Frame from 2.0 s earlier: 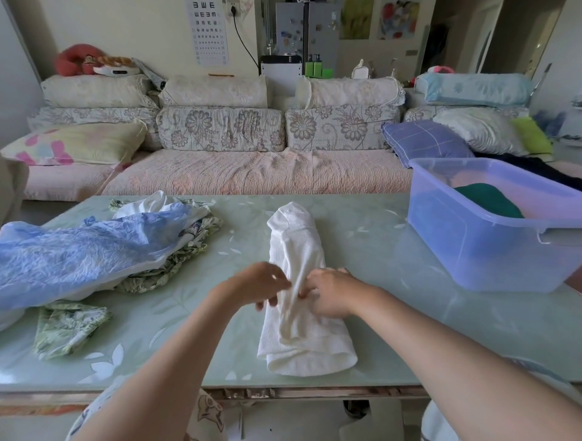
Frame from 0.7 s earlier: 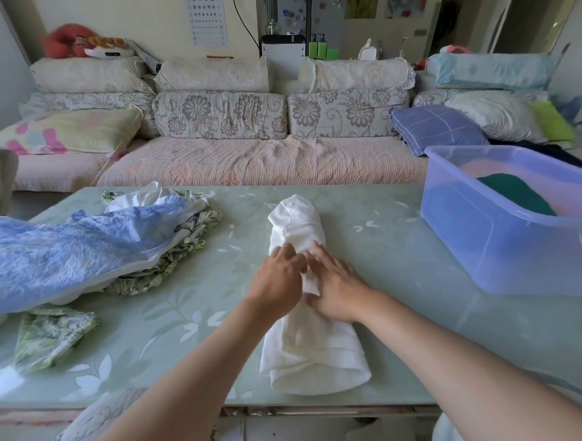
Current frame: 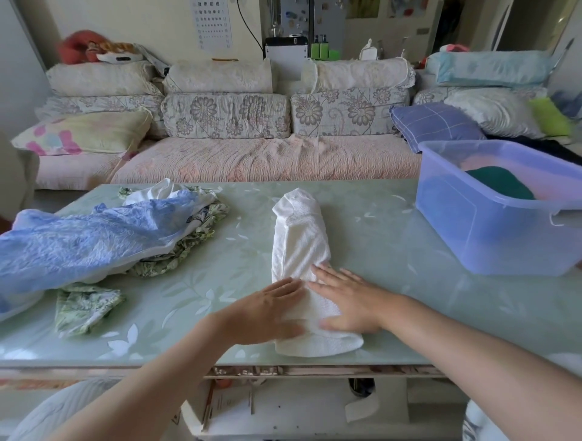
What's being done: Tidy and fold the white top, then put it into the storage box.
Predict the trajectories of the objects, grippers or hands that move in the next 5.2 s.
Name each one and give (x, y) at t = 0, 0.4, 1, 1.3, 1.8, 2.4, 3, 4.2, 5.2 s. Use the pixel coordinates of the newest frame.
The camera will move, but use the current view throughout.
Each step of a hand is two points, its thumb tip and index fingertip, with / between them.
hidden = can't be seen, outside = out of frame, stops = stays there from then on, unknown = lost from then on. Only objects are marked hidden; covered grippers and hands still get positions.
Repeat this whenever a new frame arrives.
white top: (305, 271) (304, 262) (306, 257) (301, 251) (305, 243) (301, 237) (310, 243) (307, 248) (303, 241)
left hand: (305, 328)/(305, 280) (296, 327)/(304, 310) (296, 272)/(299, 235) (286, 235)/(281, 223) (312, 263)/(311, 233) (300, 294)/(302, 239) (286, 235)/(290, 238) (299, 269)/(295, 250) (283, 219)/(282, 213)
right hand: (316, 320)/(306, 274) (339, 317)/(312, 300) (321, 245)/(323, 239) (314, 241)/(320, 224) (319, 239)/(324, 214) (314, 270)/(306, 233) (327, 232)/(337, 241) (318, 267)/(315, 248) (310, 215)/(304, 212)

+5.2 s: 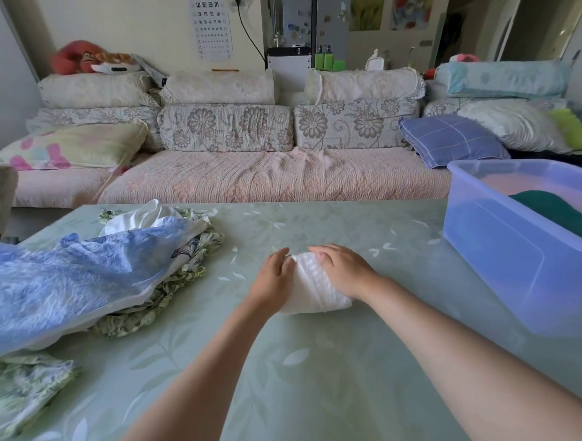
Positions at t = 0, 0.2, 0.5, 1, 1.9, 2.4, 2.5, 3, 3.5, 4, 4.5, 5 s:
white top: (312, 286) (310, 282) (310, 282) (315, 280) (309, 270) (305, 268) (307, 267) (311, 269) (326, 309) (320, 328) (317, 328) (327, 324)
left hand: (288, 259)/(286, 249) (281, 254)/(284, 247) (267, 257)/(273, 271) (304, 277)/(298, 251) (291, 298)/(286, 284) (270, 294)/(289, 246) (295, 285)/(292, 241) (301, 288)/(303, 240) (300, 323)/(318, 266) (297, 313)/(275, 303) (324, 307)/(310, 291) (310, 343)/(331, 289)
right hand: (320, 253)/(312, 247) (322, 248)/(316, 252) (321, 249)/(324, 260) (324, 249)/(327, 244) (331, 293)/(328, 255) (326, 286)/(316, 243) (329, 284)/(319, 248) (329, 279)/(309, 239) (321, 270)/(323, 259) (315, 301)/(326, 291) (324, 325)/(336, 278) (334, 362)/(324, 278)

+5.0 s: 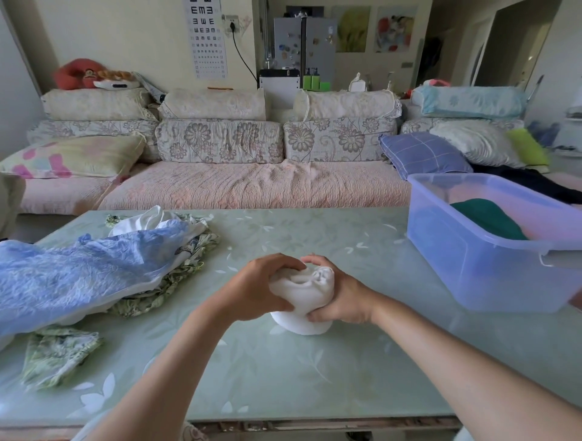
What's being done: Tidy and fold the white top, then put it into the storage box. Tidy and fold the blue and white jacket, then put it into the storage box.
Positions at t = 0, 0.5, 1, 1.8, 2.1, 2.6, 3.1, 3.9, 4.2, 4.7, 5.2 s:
white top: (303, 295) (296, 291) (296, 298) (333, 279) (427, 192) (512, 237) (486, 272) (494, 276) (492, 282) stops
left hand: (289, 308)/(305, 267) (294, 313)/(301, 270) (294, 325)/(294, 275) (346, 304)/(334, 263) (455, 212)/(440, 166) (532, 215)/(519, 203) (506, 256)/(482, 252) (509, 260)/(504, 260) (512, 229)/(509, 226) (418, 193)/(413, 189) (182, 254)/(185, 241)
right hand: (307, 322)/(302, 263) (298, 312)/(301, 272) (301, 323)/(299, 269) (349, 298)/(339, 260) (462, 203)/(450, 164) (545, 221)/(521, 207) (519, 261)/(498, 258) (535, 255)/(537, 262) (530, 235)/(530, 244) (432, 184)/(441, 194) (210, 268)/(209, 262)

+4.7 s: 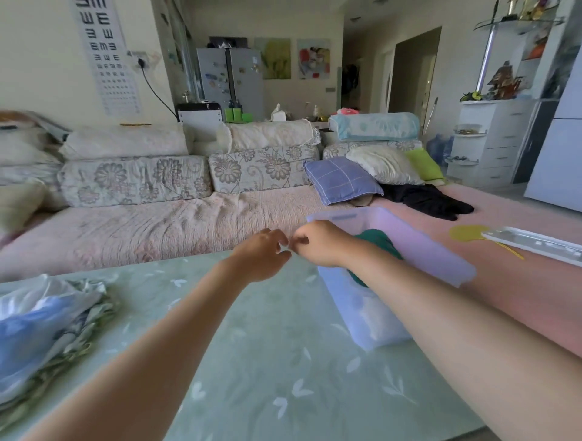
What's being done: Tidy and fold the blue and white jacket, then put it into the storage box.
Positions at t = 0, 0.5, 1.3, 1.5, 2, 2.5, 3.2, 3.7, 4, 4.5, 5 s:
blue and white jacket: (32, 335) (32, 335) outside outside (54, 383) (106, 381) (116, 384) (179, 354) (202, 339) (210, 353) (186, 393)
left hand: (288, 252)/(286, 246) (22, 364)/(32, 344) outside outside (106, 376)/(130, 342) (148, 366)/(153, 339) (112, 370)/(122, 368) (152, 359)/(157, 307) (174, 319)/(171, 324) (163, 375)/(170, 311) (145, 364)/(141, 363)
right hand: (296, 244)/(301, 256) (57, 376)/(63, 365) outside outside/(8, 330) (210, 329)/(204, 324) (177, 346)/(156, 337) (122, 403)/(101, 350) (231, 313)/(218, 331) (258, 294)/(251, 274) (224, 342)/(213, 323) (215, 359)/(210, 364)

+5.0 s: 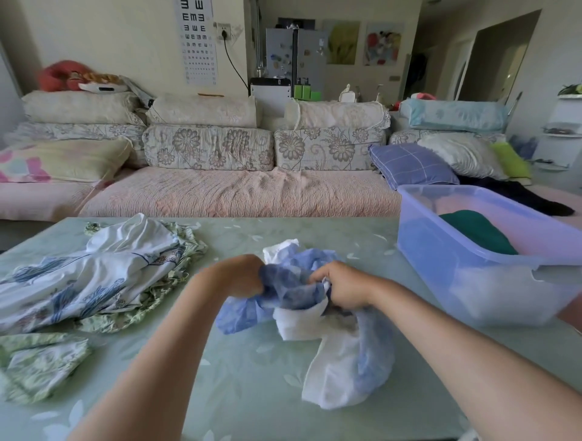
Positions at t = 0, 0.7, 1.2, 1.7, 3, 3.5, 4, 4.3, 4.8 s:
blue and white jacket: (318, 314) (317, 307) (323, 298) (323, 306) (327, 284) (305, 290) (300, 285) (298, 281) (293, 307)
left hand: (260, 289)/(254, 289) (314, 224)/(327, 200) (276, 259)/(274, 261) (274, 257)/(286, 243) (283, 262)/(290, 263) (274, 268)/(286, 268) (275, 298)/(289, 271) (250, 264)/(272, 264) (274, 338)/(287, 292)
right hand: (322, 299)/(318, 302) (317, 244)/(315, 220) (339, 226)/(348, 222) (349, 245)/(362, 228) (360, 298)/(335, 263) (335, 267)/(330, 257) (335, 293)/(321, 284) (347, 269)/(345, 278) (338, 320)/(336, 323)

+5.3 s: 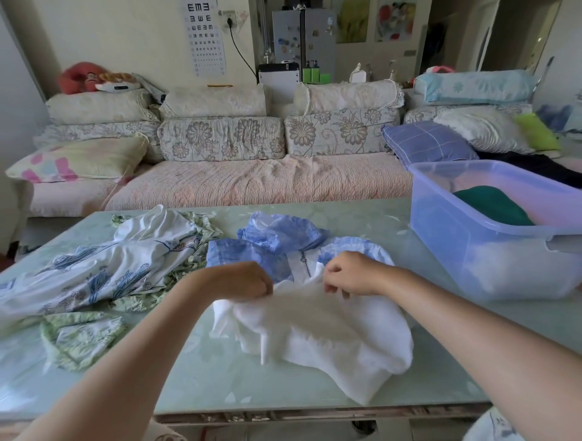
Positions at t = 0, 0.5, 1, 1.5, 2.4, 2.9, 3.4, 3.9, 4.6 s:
blue and white jacket: (307, 305) (317, 304) (312, 303) (310, 302) (305, 302) (296, 301) (286, 291) (274, 289) (286, 291)
left hand: (252, 292)/(265, 304) (326, 272)/(324, 254) (305, 283)/(302, 286) (341, 293)/(338, 256) (268, 232)/(271, 217) (266, 228)/(262, 216) (246, 243)/(237, 248) (219, 236)/(209, 234) (266, 266)/(262, 248)
right hand: (330, 281)/(328, 295) (368, 257)/(378, 247) (367, 243)/(365, 230) (379, 253)/(383, 252) (321, 244)/(317, 230) (295, 222)/(297, 223) (278, 236)/(263, 218) (278, 230)/(272, 231) (289, 250)/(300, 238)

